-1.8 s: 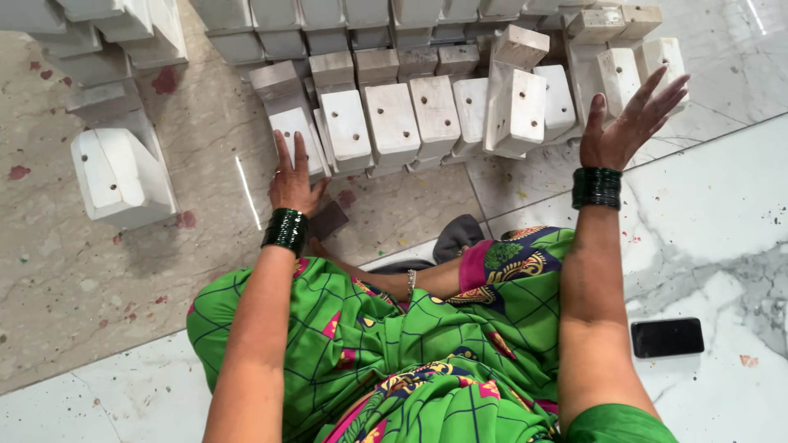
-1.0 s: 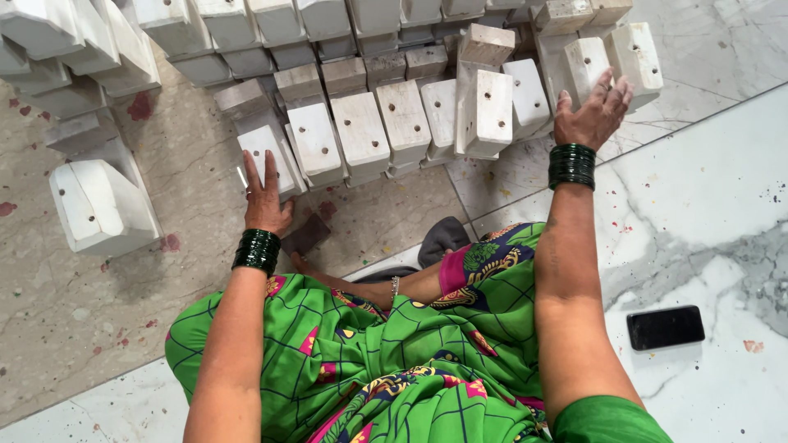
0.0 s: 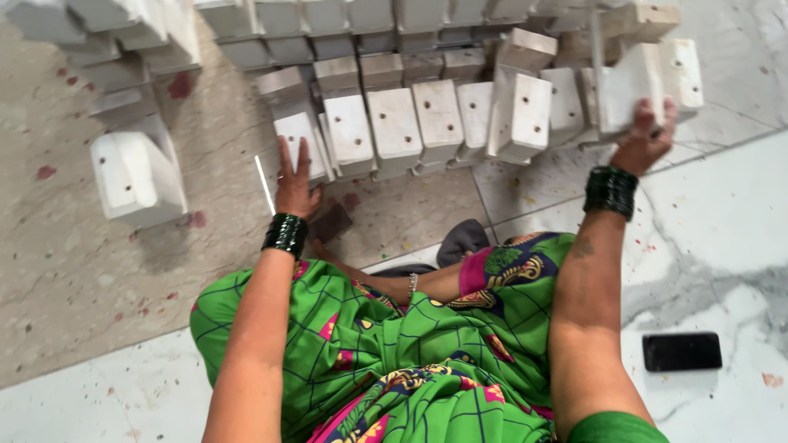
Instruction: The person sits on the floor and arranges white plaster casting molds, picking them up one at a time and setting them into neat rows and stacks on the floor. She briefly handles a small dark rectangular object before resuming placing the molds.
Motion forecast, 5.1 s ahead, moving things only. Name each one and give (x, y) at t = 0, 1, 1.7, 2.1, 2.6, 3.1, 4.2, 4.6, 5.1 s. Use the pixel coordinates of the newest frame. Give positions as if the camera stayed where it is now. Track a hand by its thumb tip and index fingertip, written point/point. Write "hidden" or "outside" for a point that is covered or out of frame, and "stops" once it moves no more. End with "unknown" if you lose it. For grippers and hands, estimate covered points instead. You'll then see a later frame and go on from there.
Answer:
white mold with two holes: (628, 76) (417, 113) (419, 113) (423, 108) (318, 59) stops
left hand: (320, 187)/(301, 132) (340, 166)/(301, 128) (344, 166)/(306, 122) (343, 165)/(308, 121) (348, 166)/(313, 122) (350, 166)/(317, 123) (344, 177)/(306, 133) (349, 208)/(309, 159) (371, 232)/(351, 214)
right hand: (657, 90)/(676, 79) (447, 154)/(462, 114) (444, 152)/(463, 111) (444, 150)/(465, 101) (363, 87)/(347, 24) (361, 52)/(330, 21) (550, 175)/(544, 157) (609, 207)/(605, 190) (768, 235)/(766, 220)

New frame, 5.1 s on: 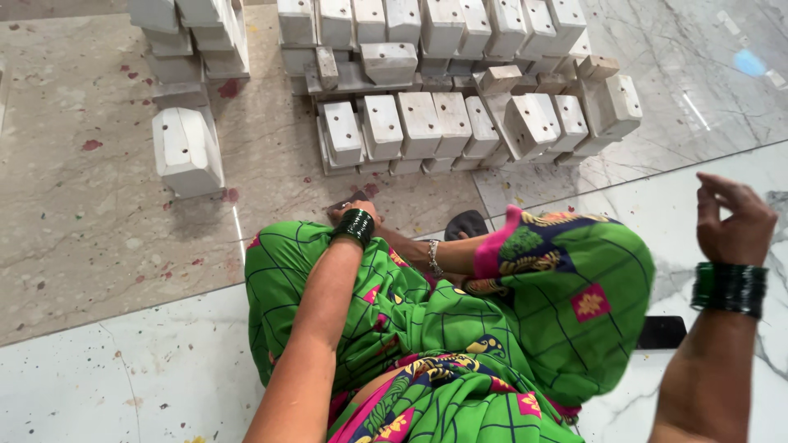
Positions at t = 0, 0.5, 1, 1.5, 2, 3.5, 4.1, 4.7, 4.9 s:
white mold with two holes: (520, 116) (520, 116) (520, 116) (520, 116) (520, 116) (520, 116) (522, 109) (488, 132) (485, 129)
left hand: (388, 219)/(369, 207) (412, 237)/(407, 213) (440, 285)/(450, 259) (440, 309)/(452, 286) (440, 326)/(434, 309) (433, 258)/(432, 256) (423, 256)/(422, 237) (411, 247)/(408, 213) (404, 234)/(401, 204)
right hand: (705, 192)/(702, 180) (618, 90)/(613, 79) (549, 118)/(537, 101) (540, 140)/(533, 131) (547, 173)/(538, 161) (542, 158)/(560, 107) (539, 146)/(562, 104) (533, 157)/(526, 118) (518, 165)/(518, 118)

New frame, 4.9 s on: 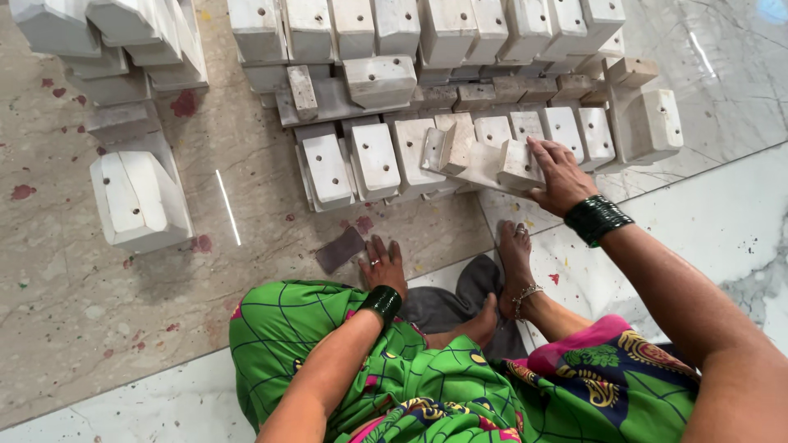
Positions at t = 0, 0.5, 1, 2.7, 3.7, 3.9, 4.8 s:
white mold with two holes: (492, 160) (492, 115) (493, 88) (484, 92) stops
white mold with two holes: (646, 114) (646, 114) (646, 114) (646, 114) (637, 92) (612, 84) (585, 78)
left hand: (399, 264)/(394, 230) (395, 270)/(385, 227) (386, 264)/(385, 235) (363, 242)/(343, 221) (338, 281)/(306, 230) (339, 280)/(304, 228) (342, 280)/(316, 231)
right hand: (527, 194)/(531, 140) (535, 128)/(528, 84) (529, 97)/(521, 54) (714, 139)/(730, 114) (647, 142)/(672, 90) (646, 110)/(645, 74) (580, 107)/(589, 82)

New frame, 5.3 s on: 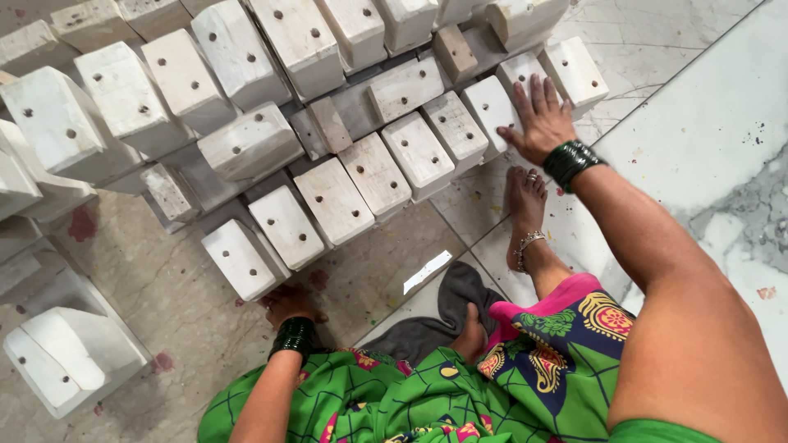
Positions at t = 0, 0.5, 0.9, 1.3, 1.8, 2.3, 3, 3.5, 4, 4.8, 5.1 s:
white mold with two holes: (379, 105) (379, 105) (379, 105) (379, 105) (379, 105) (379, 105) (379, 105) (370, 108) (393, 77) (552, 51) (539, 57)
white mold with two holes: (502, 31) (502, 31) (502, 31) (498, 42) (528, 6) (601, 23) (600, 55) stops

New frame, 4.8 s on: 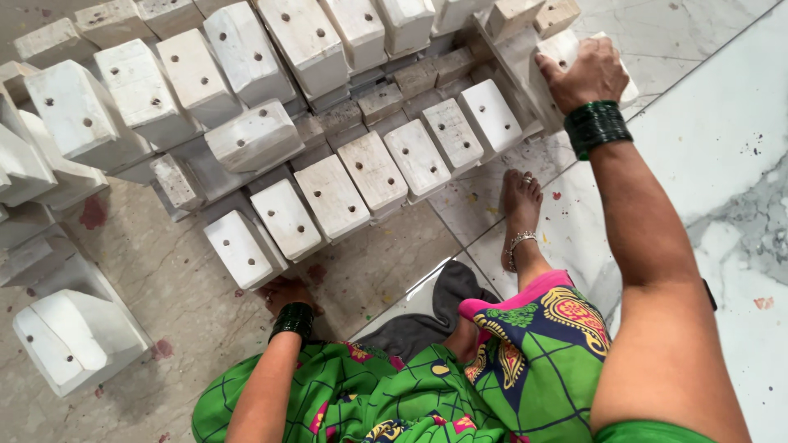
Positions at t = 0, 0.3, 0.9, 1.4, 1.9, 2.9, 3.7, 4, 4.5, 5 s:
white mold with two holes: (229, 155) (229, 155) (229, 155) (212, 166) (393, 87) (486, 90) (493, 91) stops
left hand: (323, 312)/(276, 273) (324, 312)/(276, 273) (329, 307)/(268, 269) (328, 309)/(274, 265) (330, 308)/(268, 266) (321, 306)/(284, 253) (222, 252)/(210, 235) (262, 245)/(241, 218) (230, 262)/(206, 235) (153, 313)/(77, 333)
right hand: (536, 58)/(582, 53) (523, 65)/(556, 28) (300, 153)/(261, 96) (244, 126)/(198, 109) (432, 127)/(449, 42) (480, 113)/(486, 66) (474, 220)/(460, 196) (479, 225)/(467, 201) (510, 230)/(496, 205) (533, 225)/(524, 205)

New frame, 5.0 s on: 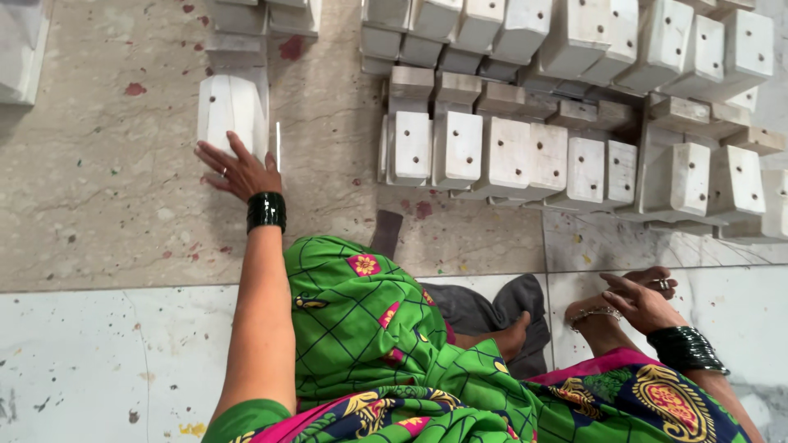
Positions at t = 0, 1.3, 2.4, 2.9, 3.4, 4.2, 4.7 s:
wide white mold with crack: (234, 113) (293, 133) (331, 119) (334, 125) (336, 125) (337, 133) (337, 133)
left hand: (271, 155)/(222, 126) (315, 183)/(272, 131) (352, 173)/(313, 117) (358, 179)/(320, 124) (359, 176)/(326, 119) (496, 246)/(489, 224) (494, 292)/(479, 284)
right hand: (607, 297)/(606, 278) (605, 300)/(603, 282) (605, 303)/(602, 284) (603, 297)/(601, 277) (640, 286)/(642, 268) (575, 317)/(570, 289) (599, 308)/(596, 280)

